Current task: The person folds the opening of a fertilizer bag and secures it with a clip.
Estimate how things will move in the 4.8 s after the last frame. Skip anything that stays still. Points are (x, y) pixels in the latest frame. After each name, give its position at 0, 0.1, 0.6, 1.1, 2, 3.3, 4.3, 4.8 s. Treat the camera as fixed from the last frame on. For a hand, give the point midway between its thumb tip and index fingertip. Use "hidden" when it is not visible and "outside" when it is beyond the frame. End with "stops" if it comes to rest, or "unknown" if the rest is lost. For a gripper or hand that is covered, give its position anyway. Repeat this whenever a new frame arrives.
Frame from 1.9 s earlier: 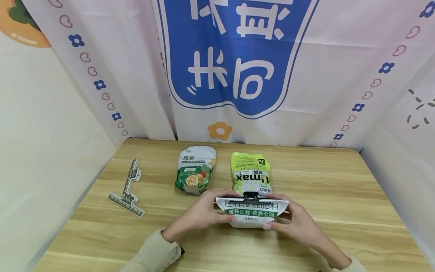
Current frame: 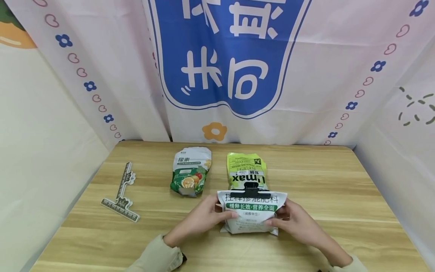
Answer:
white fertilizer bag with black clip: (251, 212) (252, 211) (262, 207) (283, 195) (312, 172) (308, 178) (310, 180) (310, 181)
left hand: (233, 207) (234, 207) (242, 199) (261, 184) (289, 163) (279, 170) (284, 173) (284, 173)
right hand: (260, 211) (261, 209) (272, 202) (300, 189) (321, 184) (320, 185) (323, 187) (323, 188)

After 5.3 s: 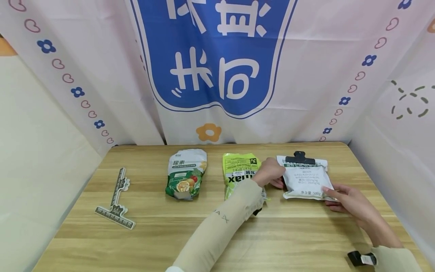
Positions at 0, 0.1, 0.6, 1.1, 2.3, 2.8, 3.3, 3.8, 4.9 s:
left hand: (275, 173) (276, 172) (272, 166) (245, 151) (215, 160) (216, 161) (220, 169) stops
right hand: (318, 186) (320, 186) (326, 180) (305, 178) (258, 183) (253, 181) (249, 188) (250, 186) (249, 192)

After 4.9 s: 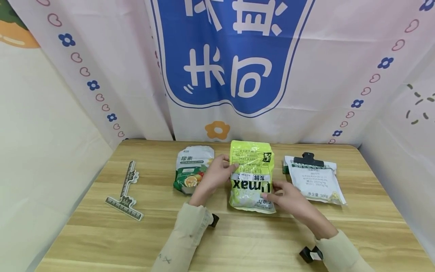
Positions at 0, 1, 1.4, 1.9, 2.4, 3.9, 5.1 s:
yellow-green Umax fertilizer bag: (252, 177) (252, 193) (250, 200) (251, 205) stops
left hand: (230, 163) (223, 186) (222, 194) (221, 201) (221, 204) (229, 205) (224, 205)
right hand: (257, 190) (260, 205) (256, 210) (253, 213) (254, 216) (263, 209) (266, 204)

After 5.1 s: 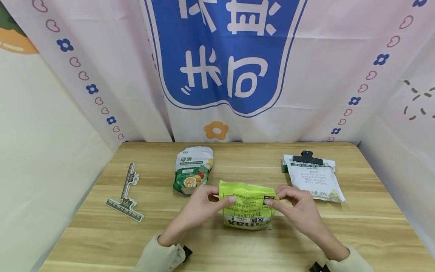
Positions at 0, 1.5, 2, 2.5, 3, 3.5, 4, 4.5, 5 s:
yellow-green Umax fertilizer bag: (248, 206) (248, 207) (248, 206) (248, 211) stops
left hand: (223, 205) (224, 184) (228, 192) (230, 204) stops
right hand: (264, 203) (260, 193) (260, 200) (259, 208) stops

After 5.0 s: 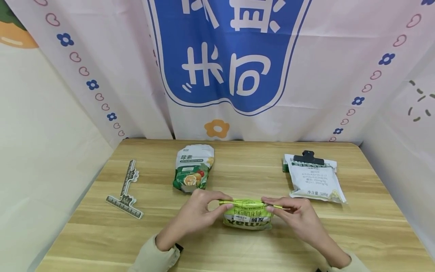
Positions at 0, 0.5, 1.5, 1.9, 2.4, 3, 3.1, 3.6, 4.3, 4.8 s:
white piano-key clip: (130, 177) (130, 177) (130, 177) (130, 177) (130, 177) (131, 172) (130, 172) (129, 176) (132, 171) (129, 167)
left hand: (228, 204) (218, 197) (158, 169) (142, 170) (133, 171) (133, 177) (133, 176) (131, 175) (127, 172) (131, 166)

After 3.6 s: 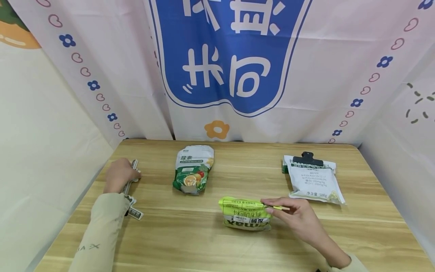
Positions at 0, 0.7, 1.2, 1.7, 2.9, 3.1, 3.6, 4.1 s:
white piano-key clip: (133, 173) (135, 168) (134, 164) (138, 160) (174, 154) (186, 156) (211, 165) (227, 178)
left hand: (131, 175) (128, 172) (131, 166) (135, 162) (167, 151) (177, 156) (202, 168) (218, 179)

